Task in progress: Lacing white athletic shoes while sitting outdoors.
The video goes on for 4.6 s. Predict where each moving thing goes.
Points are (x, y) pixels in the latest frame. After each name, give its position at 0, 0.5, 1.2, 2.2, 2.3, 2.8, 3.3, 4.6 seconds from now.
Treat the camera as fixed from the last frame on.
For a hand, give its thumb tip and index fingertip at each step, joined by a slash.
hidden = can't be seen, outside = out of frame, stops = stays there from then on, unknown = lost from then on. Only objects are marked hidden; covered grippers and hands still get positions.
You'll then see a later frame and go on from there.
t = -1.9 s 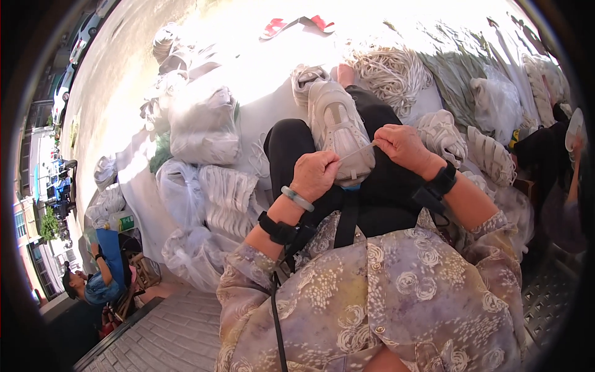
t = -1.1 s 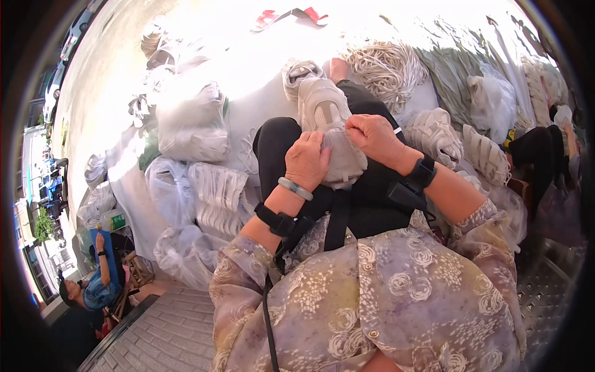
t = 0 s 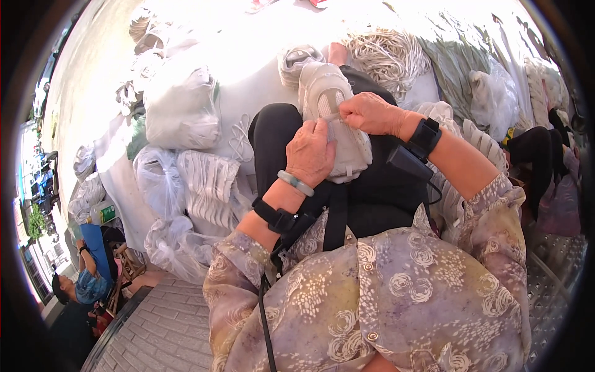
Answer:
flat white shoelace: (332, 117) (336, 116) (333, 113) (335, 118) (333, 119) (342, 114) (343, 112) (319, 120)
left hand: (330, 142)/(324, 123) (331, 140)/(329, 120) (328, 123)/(318, 118) (332, 124)/(321, 119) (331, 124)/(320, 119) (336, 123)/(335, 115) (338, 122)/(339, 114) (271, 140)/(271, 118)
right hand: (348, 119)/(352, 118) (352, 118)/(353, 119) (352, 114)/(351, 111) (348, 115)/(347, 109) (347, 114)/(345, 108) (354, 113)/(350, 106) (351, 114)/(347, 112) (354, 131)/(359, 100)

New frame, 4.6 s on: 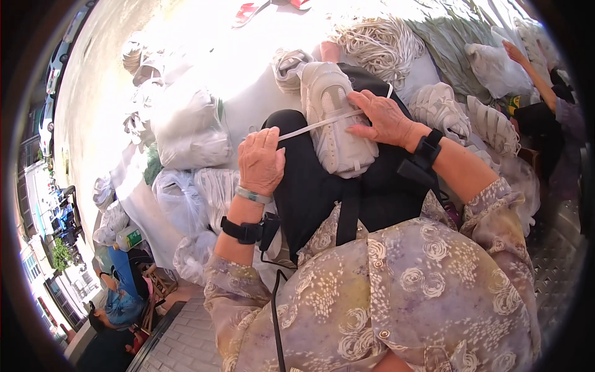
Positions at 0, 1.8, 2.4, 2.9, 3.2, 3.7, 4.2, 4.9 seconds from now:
flat white shoelace: (318, 124) (344, 124) (371, 145) (326, 124) (350, 117) (381, 172) (341, 217) (314, 124)
right hand: (353, 130)/(352, 98) (344, 17)/(346, 17) unknown

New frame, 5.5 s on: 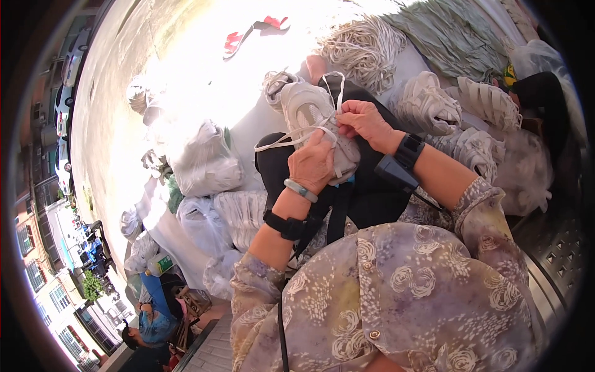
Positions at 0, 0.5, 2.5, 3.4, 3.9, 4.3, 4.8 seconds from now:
flat white shoelace: (311, 129) (306, 130) (270, 143) (279, 137) (282, 132) (303, 117) (291, 126)
left hand: (329, 152)/(329, 146) (332, 151)/(329, 149) (301, 132)/(300, 131) (305, 129)/(300, 127) (305, 125)/(302, 128) (314, 137)/(298, 123) (303, 144)/(292, 134)
right hand: (336, 115)/(337, 119) (329, 118)/(331, 122) (331, 140)/(319, 134) (330, 127)/(318, 121) (329, 129)/(317, 122) (326, 128)/(316, 123) (312, 137)/(307, 131)

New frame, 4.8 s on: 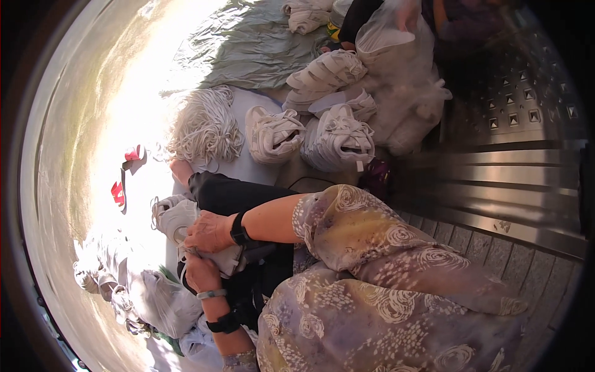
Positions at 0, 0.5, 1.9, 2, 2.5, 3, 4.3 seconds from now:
white athletic shoe upper: (197, 234) (201, 232) (200, 238) (200, 237) (201, 234) (203, 236) (203, 246)
flat white shoelace: (183, 249) (185, 254) (182, 251) (182, 248) (181, 259) (181, 247) (182, 279)
left hand: (202, 254)/(191, 252) (202, 249)/(199, 253) (202, 251)/(198, 247) (204, 251)/(200, 246) (203, 248)/(200, 244) (199, 248)/(198, 239) (202, 256)/(192, 249)
right hand: (200, 247)/(195, 244) (202, 246)/(196, 238) (203, 242)/(193, 236) (203, 241)/(193, 234) (204, 240)/(196, 231) (206, 239)/(194, 234) (181, 252)/(181, 251)

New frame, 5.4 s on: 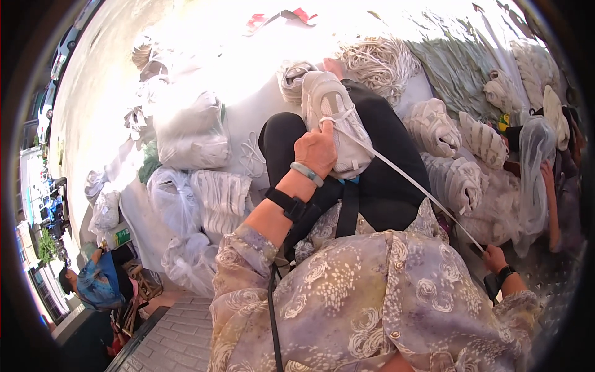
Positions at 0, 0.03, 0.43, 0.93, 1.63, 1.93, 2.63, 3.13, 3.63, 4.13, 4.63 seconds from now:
flat white shoelace: (372, 151) (373, 151) (365, 147) (345, 133) (350, 142) (351, 146) (353, 146) (348, 157) (338, 151) (340, 144) (340, 93)
left hand: (327, 138)/(326, 126) (328, 138)/(326, 125) (316, 123)/(315, 119) (325, 114)/(325, 114) (323, 99)/(328, 106) (326, 102)/(331, 102) (323, 111)/(316, 101) (339, 119)/(304, 89) (332, 120)/(303, 90) (336, 111)/(334, 99) (270, 38)/(284, 41)
right hand: (484, 251)/(487, 253) (485, 252)/(488, 254) (430, 202)/(436, 193) (369, 157)/(376, 149) (386, 182)/(389, 177) (393, 195)/(396, 191) (396, 195)/(401, 191) (342, 134)/(344, 100) (347, 118)/(343, 108) (345, 107)/(346, 101) (403, 122)/(401, 125)

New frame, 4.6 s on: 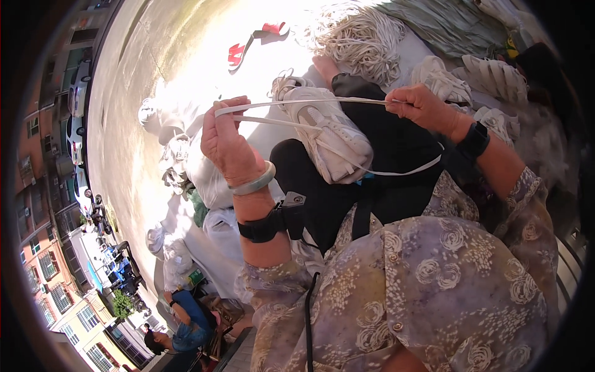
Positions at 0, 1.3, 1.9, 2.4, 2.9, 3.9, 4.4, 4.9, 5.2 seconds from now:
white athletic shoe upper: (329, 135) (329, 135) (327, 133) (325, 131) (330, 130) (337, 127) stops
flat white shoelace: (307, 116) (335, 128) (324, 120) (321, 115) (321, 118) (330, 108) (333, 109) (357, 143) (360, 150)
left hand: (219, 106)/(233, 100) (310, 99)/(308, 96) (336, 147)/(333, 137) (351, 145)/(347, 133) (365, 157)/(350, 128) (338, 125)/(299, 105) (338, 130)/(309, 107) (343, 117)/(340, 106) (340, 126)/(335, 114)
right hand: (388, 108)/(390, 110) (349, 138)/(354, 137) (345, 119)/(351, 121) (333, 119)/(332, 120) (334, 113)/(339, 111) (352, 123)/(352, 114) (351, 120)/(351, 118) (355, 121)/(348, 119) (349, 124)/(347, 116)

